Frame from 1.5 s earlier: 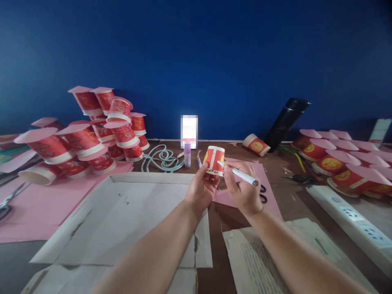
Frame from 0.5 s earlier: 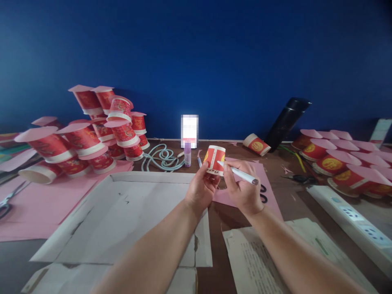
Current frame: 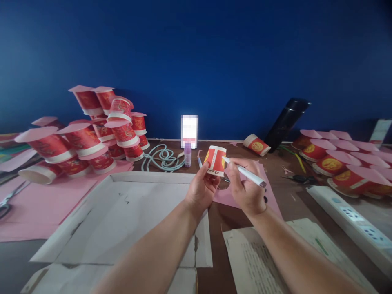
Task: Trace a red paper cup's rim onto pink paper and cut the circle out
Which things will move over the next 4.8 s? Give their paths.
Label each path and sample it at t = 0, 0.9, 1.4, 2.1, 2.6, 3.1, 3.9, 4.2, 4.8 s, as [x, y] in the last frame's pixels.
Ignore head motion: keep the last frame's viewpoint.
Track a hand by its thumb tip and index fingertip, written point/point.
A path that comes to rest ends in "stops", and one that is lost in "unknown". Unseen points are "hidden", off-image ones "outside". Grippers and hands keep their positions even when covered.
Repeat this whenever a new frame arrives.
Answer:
red paper cup: [216, 161] [218, 162] [218, 162] [218, 162] [217, 162] [218, 162] [219, 163] [223, 164] [215, 166]
white marker pen: [245, 172] [245, 169] [245, 170] [244, 171] [243, 171] [241, 172] [243, 162] [240, 165] [247, 163]
left hand: [208, 161]/[210, 162] [211, 162]/[213, 161] [211, 162]/[213, 161] [211, 161]/[213, 160] [210, 161]/[213, 161] [209, 161]/[213, 160] [209, 162]/[215, 163] [213, 162]/[221, 163] [217, 164]/[221, 164]
right hand: [230, 167]/[229, 162] [232, 165]/[232, 160] [232, 164]/[231, 159] [231, 165]/[230, 161] [229, 166]/[228, 163] [228, 167]/[227, 164] [233, 157]/[236, 150] [225, 159]/[227, 154] [240, 159]/[241, 148]

